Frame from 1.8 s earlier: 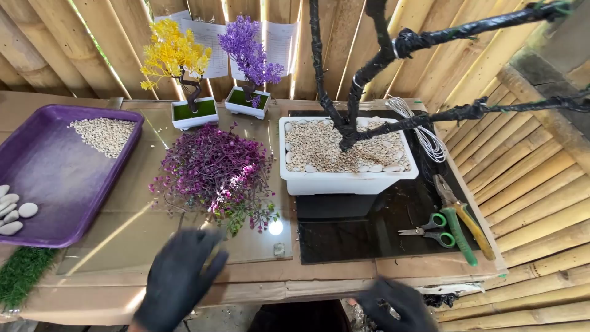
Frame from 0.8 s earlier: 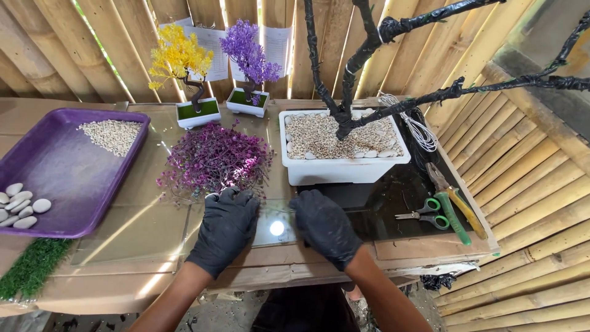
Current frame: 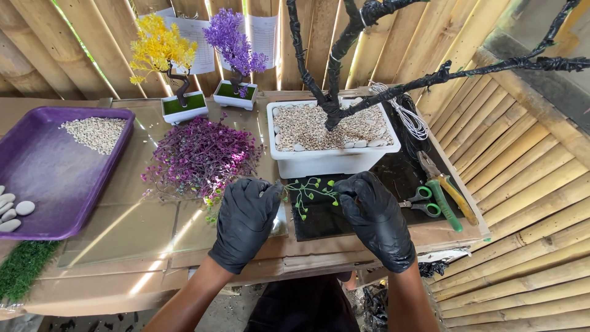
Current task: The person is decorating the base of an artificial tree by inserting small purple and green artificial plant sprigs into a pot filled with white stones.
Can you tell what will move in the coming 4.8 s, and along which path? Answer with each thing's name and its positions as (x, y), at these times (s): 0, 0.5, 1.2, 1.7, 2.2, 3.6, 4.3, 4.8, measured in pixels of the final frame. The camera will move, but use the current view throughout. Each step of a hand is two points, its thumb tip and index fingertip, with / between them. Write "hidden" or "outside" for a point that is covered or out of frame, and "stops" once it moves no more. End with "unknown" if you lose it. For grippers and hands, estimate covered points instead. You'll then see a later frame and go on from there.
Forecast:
green leafy sprig: (310, 194) (316, 208) (311, 213) (306, 200) (322, 203) (357, 143) (352, 127) (354, 126)
left hand: (284, 196)/(274, 182) (277, 192)/(278, 165) (292, 218)/(296, 210) (289, 209)/(291, 220) (281, 220)/(280, 209) (340, 132)/(339, 133) (313, 122)/(315, 114) (326, 125)/(324, 117)
right hand: (334, 195)/(341, 187) (335, 207)/(340, 200) (334, 204)/(326, 194) (308, 210)/(307, 196) (324, 198)/(329, 198) (353, 144)/(357, 137) (351, 126)/(351, 118) (347, 124)/(350, 118)

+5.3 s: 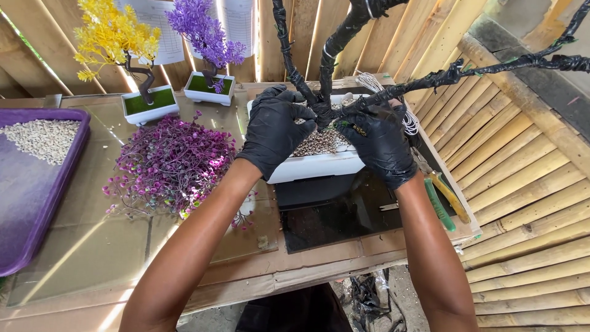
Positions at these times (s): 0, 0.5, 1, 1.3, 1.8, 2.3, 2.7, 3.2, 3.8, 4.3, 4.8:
green leafy sprig: (341, 124) (341, 121) hidden hidden hidden hidden hidden hidden hidden (361, 121) (361, 121)
left hand: (312, 124)/(312, 114) (314, 124)/(314, 115) (315, 124)/(316, 115) (315, 124)/(315, 115) (316, 125)/(315, 116) (314, 126)/(314, 118) (314, 127)/(314, 117) (315, 125)/(314, 117) (317, 125)/(315, 115) (336, 170)/(334, 147) (343, 183)/(343, 149)
right hand: (340, 123)/(343, 118) (336, 122)/(340, 119) (336, 124)/(339, 122) (334, 125)/(338, 125) (332, 125)/(338, 124) (327, 126)/(332, 121) (327, 128)/(332, 120) (325, 123)/(332, 120) (327, 126)/(335, 121) (353, 151)/(347, 141) (369, 151)/(384, 118)

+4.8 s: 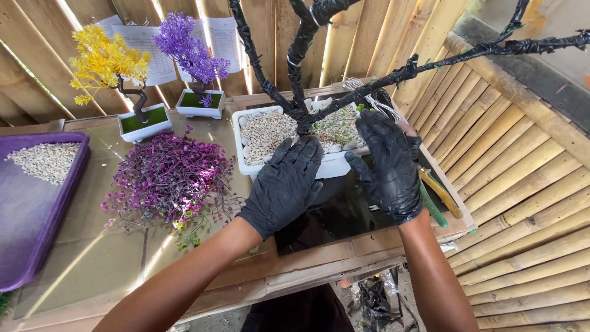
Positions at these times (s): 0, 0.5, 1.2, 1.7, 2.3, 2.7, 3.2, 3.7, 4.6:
green leafy sprig: (190, 235) (190, 235) (190, 235) (190, 235) (190, 235) hidden hidden hidden (166, 226)
left hand: (325, 185)/(323, 152) (327, 187)/(323, 152) (313, 187)/(312, 150) (320, 185)/(322, 152) (320, 192)/(322, 155) (248, 196)/(245, 169) (240, 234)/(237, 228) (207, 222)/(215, 207) (164, 216)/(147, 250)
right hand: (347, 152)/(357, 120) (320, 164)/(319, 130) (320, 162)/(318, 148) (333, 173)/(330, 149) (362, 186)/(362, 168) (332, 207)/(330, 197) stops

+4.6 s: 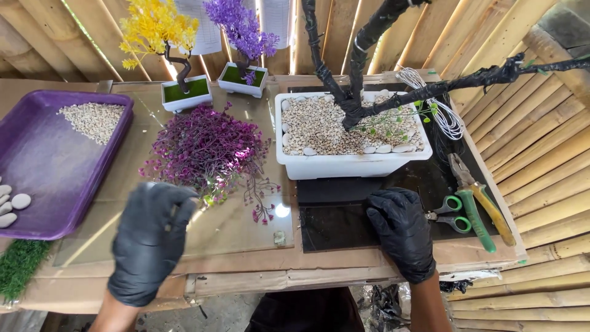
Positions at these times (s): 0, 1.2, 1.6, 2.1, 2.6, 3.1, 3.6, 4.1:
green leafy sprig: (198, 203) (316, 225) (287, 239) (314, 226) (314, 204) (308, 133) hidden hidden
left hand: (198, 193)/(178, 224) (264, 236)/(280, 219) (317, 230)/(318, 229) (303, 225)/(309, 206) (325, 208)/(324, 197) (316, 134)/(318, 131) (331, 125)/(326, 115) (334, 127)/(329, 118)
right hand: (370, 209)/(369, 198) (355, 219)/(346, 217) (335, 234)/(326, 225) (355, 215)/(353, 210) (327, 198)/(329, 189) (382, 163)/(391, 150) (380, 167)/(387, 155) (379, 167)/(386, 154)

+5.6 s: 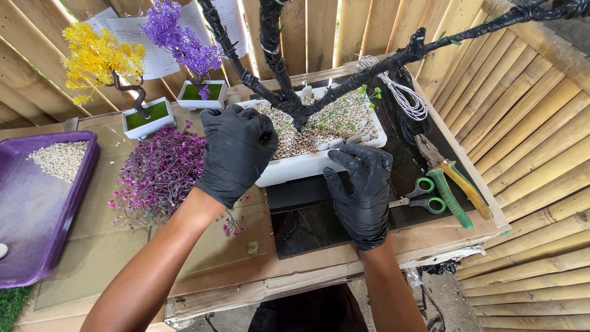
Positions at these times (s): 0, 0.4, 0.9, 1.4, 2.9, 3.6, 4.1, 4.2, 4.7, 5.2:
green leafy sprig: hidden hidden hidden hidden (271, 134) (268, 141) (266, 146) stops
left hand: (282, 136)/(273, 127) (283, 139)/(273, 129) (285, 138)/(274, 128) (290, 137)/(279, 127) (285, 132)/(280, 128) (294, 123)/(286, 124) (253, 125)/(251, 123) (230, 137)/(232, 130) (175, 215)/(173, 213) (178, 213)/(172, 219)
right hand: (328, 166)/(331, 151) (328, 166)/(330, 150) (328, 166)/(330, 150) (328, 166)/(330, 151) (328, 167)/(330, 152) (325, 167)/(329, 151) (325, 168)/(328, 153) (325, 167)/(329, 152) (258, 225)/(260, 219) (209, 245)/(219, 226)

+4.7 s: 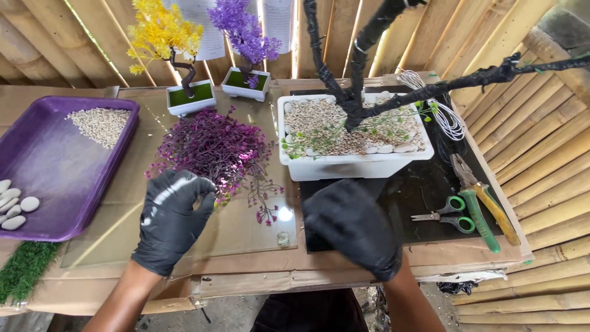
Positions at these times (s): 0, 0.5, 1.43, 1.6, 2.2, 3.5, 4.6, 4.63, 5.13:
bunch of purple sprigs: (212, 151) (212, 151) (209, 157) (208, 158) (200, 152) (209, 140) (210, 138) (208, 137) (201, 141)
green leafy sprig: (221, 198) (225, 207) (232, 222) (234, 247) (228, 245) stops
green leafy sprig: hidden hidden hidden hidden hidden (195, 183) (209, 187) (205, 188) (215, 218)
left hand: (214, 195)/(213, 192) (215, 193)/(209, 198) (191, 155)/(192, 145) (190, 154)/(192, 145) (208, 176)/(208, 167) (193, 147)/(193, 117) (192, 148)/(190, 117) (191, 147)/(188, 116) (180, 146)/(181, 114)
right hand: (303, 217)/(305, 211) (244, 229)/(255, 212) (234, 244)/(238, 232) (241, 261)/(241, 248) (261, 205)/(257, 193) (217, 176)/(217, 168) (215, 209)/(219, 197) (220, 211)/(224, 198) (246, 229)/(244, 205)

